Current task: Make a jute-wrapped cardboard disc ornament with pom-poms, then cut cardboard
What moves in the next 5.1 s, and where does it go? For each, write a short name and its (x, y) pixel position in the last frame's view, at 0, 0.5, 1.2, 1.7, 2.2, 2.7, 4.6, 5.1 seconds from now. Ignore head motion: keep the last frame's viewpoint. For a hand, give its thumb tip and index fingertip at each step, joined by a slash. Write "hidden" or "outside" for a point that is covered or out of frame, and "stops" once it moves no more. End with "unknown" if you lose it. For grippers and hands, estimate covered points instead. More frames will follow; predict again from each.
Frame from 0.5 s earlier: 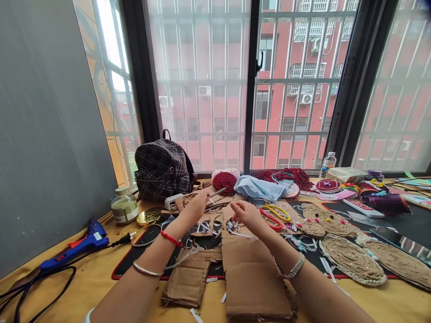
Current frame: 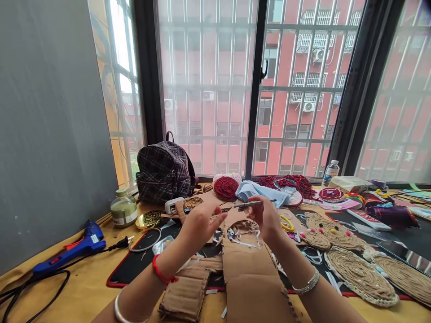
gray pen: (245, 205) (244, 221) (249, 211) (254, 209) (255, 208) (286, 194) (228, 238) (228, 242)
round gold compact mirror: (149, 220) (149, 220) (149, 220) (150, 218) (150, 216) (245, 252) hidden hidden
left hand: (228, 219)/(222, 219) (239, 235)/(235, 259) (263, 307)/(256, 303) (164, 216)/(159, 211) (162, 219)/(156, 213) (243, 276)/(237, 242) unknown
right hand: (257, 197)/(250, 201) (247, 205)/(248, 217) (240, 206)/(237, 212) (246, 200)/(242, 207) (246, 199)/(242, 206) (276, 185)/(269, 190) (218, 238)/(228, 246) (218, 244)/(228, 252)

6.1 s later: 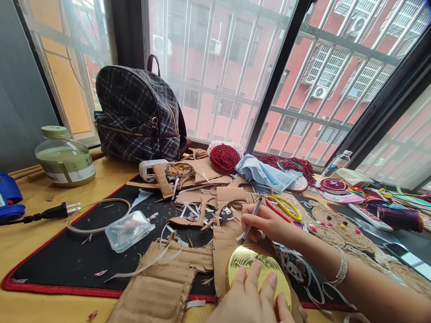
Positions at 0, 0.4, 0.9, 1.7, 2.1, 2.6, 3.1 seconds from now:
gray pen: (251, 220) (269, 226) (280, 230) (321, 279) outside outside outside
round gold compact mirror: (258, 276) (258, 274) (257, 271) (255, 271) (256, 272) (261, 266) (282, 286)
left hand: (272, 295)/(277, 290) (271, 299)/(279, 298) (275, 301)/(278, 296) (279, 320)/(282, 291) (280, 322)/(285, 299) (259, 293)/(284, 253) (269, 283)/(278, 242)
right hand: (238, 215)/(245, 228) (255, 222)/(260, 235) (267, 225)/(271, 238) (300, 265)/(305, 290) (305, 320)/outside outside outside

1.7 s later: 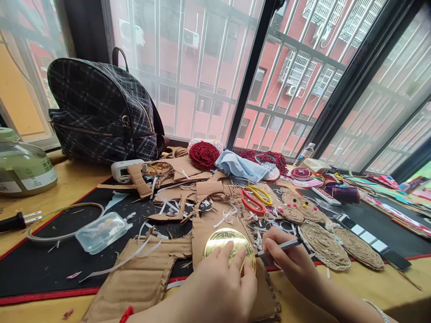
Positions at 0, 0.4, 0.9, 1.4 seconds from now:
gray pen: (279, 248) (287, 287) (272, 313) outside
round gold compact mirror: (228, 251) (230, 252) (233, 246) (249, 258)
left hand: (246, 284)/(250, 263) (247, 286)/(253, 268) (230, 267)/(251, 232) (238, 258)/(247, 224)
right hand: (264, 240)/(268, 258) (263, 278)/(268, 300) (245, 302)/(247, 320) (224, 307)/(218, 317)

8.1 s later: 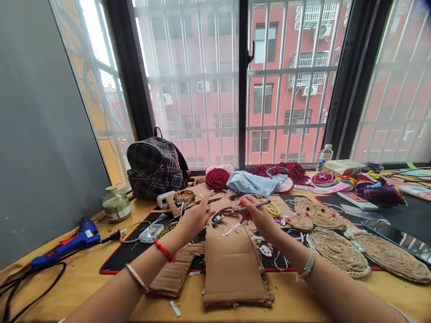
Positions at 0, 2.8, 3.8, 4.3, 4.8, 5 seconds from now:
round gold compact mirror: hidden (180, 228) (188, 223) (190, 221) stops
right hand: (241, 199)/(240, 208) (181, 238)/(180, 237) (194, 207)/(197, 209) (203, 202)/(201, 208) stops

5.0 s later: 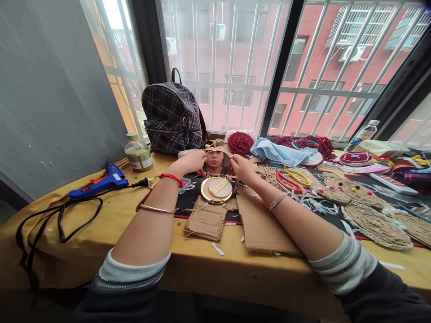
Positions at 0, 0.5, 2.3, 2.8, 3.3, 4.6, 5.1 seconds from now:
round gold compact mirror: (216, 178) (217, 178) (216, 178) (213, 176) (213, 178) hidden (168, 160)
right hand: (231, 160)/(228, 165) (231, 160)/(229, 165) (232, 160)/(228, 164) (228, 172)/(224, 174) (220, 182)/(217, 182) (224, 180)/(219, 180) (223, 181)/(219, 180)

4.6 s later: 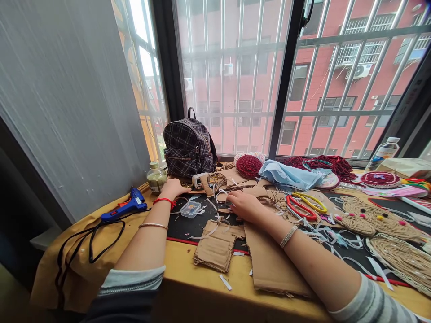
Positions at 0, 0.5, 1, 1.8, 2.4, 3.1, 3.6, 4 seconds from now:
right hand: (234, 204)/(229, 203) (233, 205)/(229, 204) (233, 205)/(229, 205) (232, 206)/(230, 206) (233, 206)/(229, 206) (233, 206)/(230, 207) (243, 181)/(237, 181) (283, 182)/(281, 185)

